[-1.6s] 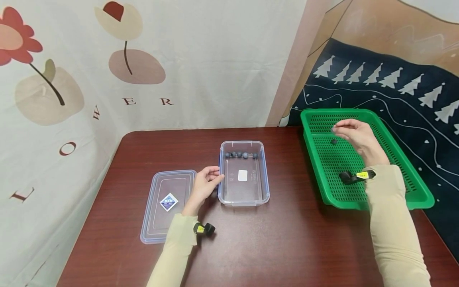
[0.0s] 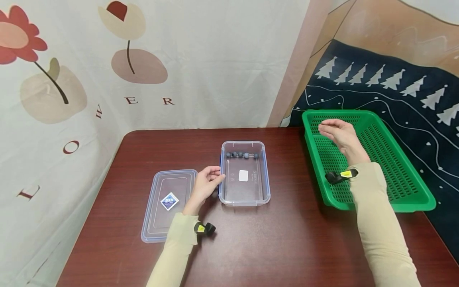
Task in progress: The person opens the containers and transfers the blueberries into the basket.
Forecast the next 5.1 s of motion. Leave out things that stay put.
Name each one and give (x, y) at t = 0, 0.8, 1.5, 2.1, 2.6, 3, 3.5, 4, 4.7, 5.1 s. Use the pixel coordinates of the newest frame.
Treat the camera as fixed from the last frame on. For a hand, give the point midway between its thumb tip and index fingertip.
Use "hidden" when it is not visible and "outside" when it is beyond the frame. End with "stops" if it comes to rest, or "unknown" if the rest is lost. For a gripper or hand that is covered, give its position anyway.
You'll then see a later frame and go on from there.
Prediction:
blueberry: (229, 155) (229, 155) (229, 155) (229, 155) (229, 155) (229, 155) (229, 159) (229, 159) (240, 145) (258, 130)
right hand: (315, 125) (271, 125) (240, 139) (228, 149) (225, 152) (223, 155) (223, 163) (222, 165) (234, 145) (253, 132)

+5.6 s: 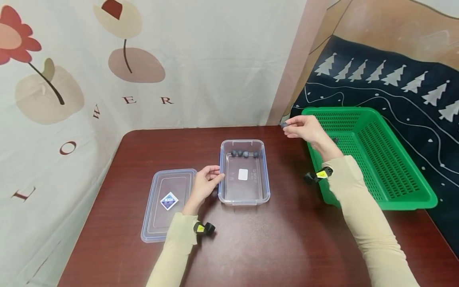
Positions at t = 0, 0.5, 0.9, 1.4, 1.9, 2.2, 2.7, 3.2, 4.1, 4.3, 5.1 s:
blueberry: (285, 124) (324, 129) (341, 138) (345, 142) hidden hidden hidden hidden hidden hidden hidden
right hand: (280, 126) (318, 131) (335, 139) (340, 144) (334, 137) (316, 129) (283, 124) (254, 134) (228, 147) (226, 148) (223, 154)

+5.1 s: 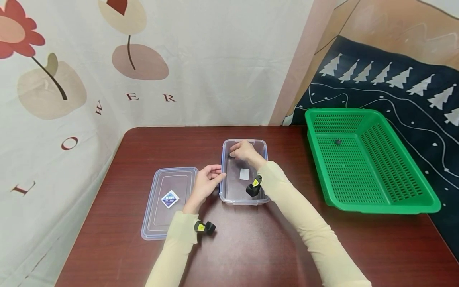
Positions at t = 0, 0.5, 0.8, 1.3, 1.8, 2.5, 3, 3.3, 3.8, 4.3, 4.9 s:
blueberry: (232, 155) (231, 158) (230, 157) (232, 153) (243, 141) (280, 125) (317, 121) (340, 126) (351, 134) hidden hidden
right hand: (224, 153) (223, 159) (222, 162) (224, 156) (237, 142) (275, 125) (310, 123) (334, 127) (345, 136) (345, 137) (323, 130)

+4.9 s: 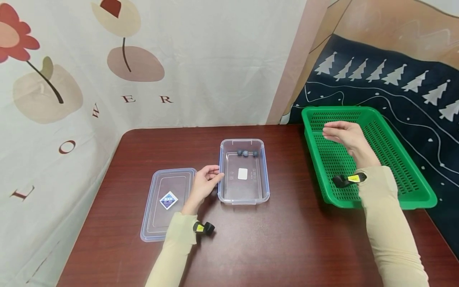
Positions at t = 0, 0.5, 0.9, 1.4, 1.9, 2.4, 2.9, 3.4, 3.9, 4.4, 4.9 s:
right hand: (319, 128) (291, 126) (270, 129) (246, 137) (234, 145) (232, 148) (230, 150) (231, 151) (233, 155) (229, 160) (230, 149)

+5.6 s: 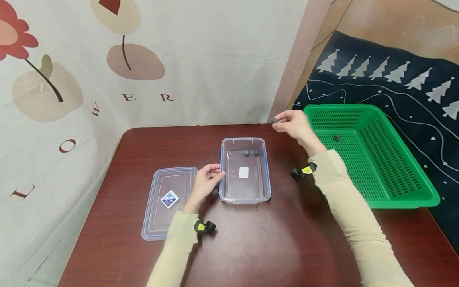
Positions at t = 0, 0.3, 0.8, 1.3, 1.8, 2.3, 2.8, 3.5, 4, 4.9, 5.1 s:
blueberry: (274, 121) (301, 117) (336, 126) (344, 136) (324, 156) stops
right hand: (269, 123) (295, 119) (327, 127) (336, 137) (332, 134) (300, 127) (272, 127) (242, 141) (237, 145) stops

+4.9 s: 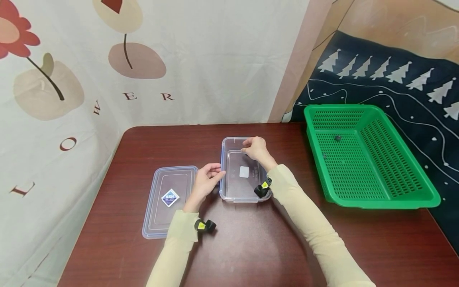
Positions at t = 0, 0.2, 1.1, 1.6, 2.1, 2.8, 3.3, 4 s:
blueberry: hidden hidden hidden (244, 157) (243, 157) (247, 141) (273, 128) (322, 126)
right hand: (236, 147) (237, 147) (237, 152) (236, 156) (236, 156) (241, 142) (267, 128) (314, 125)

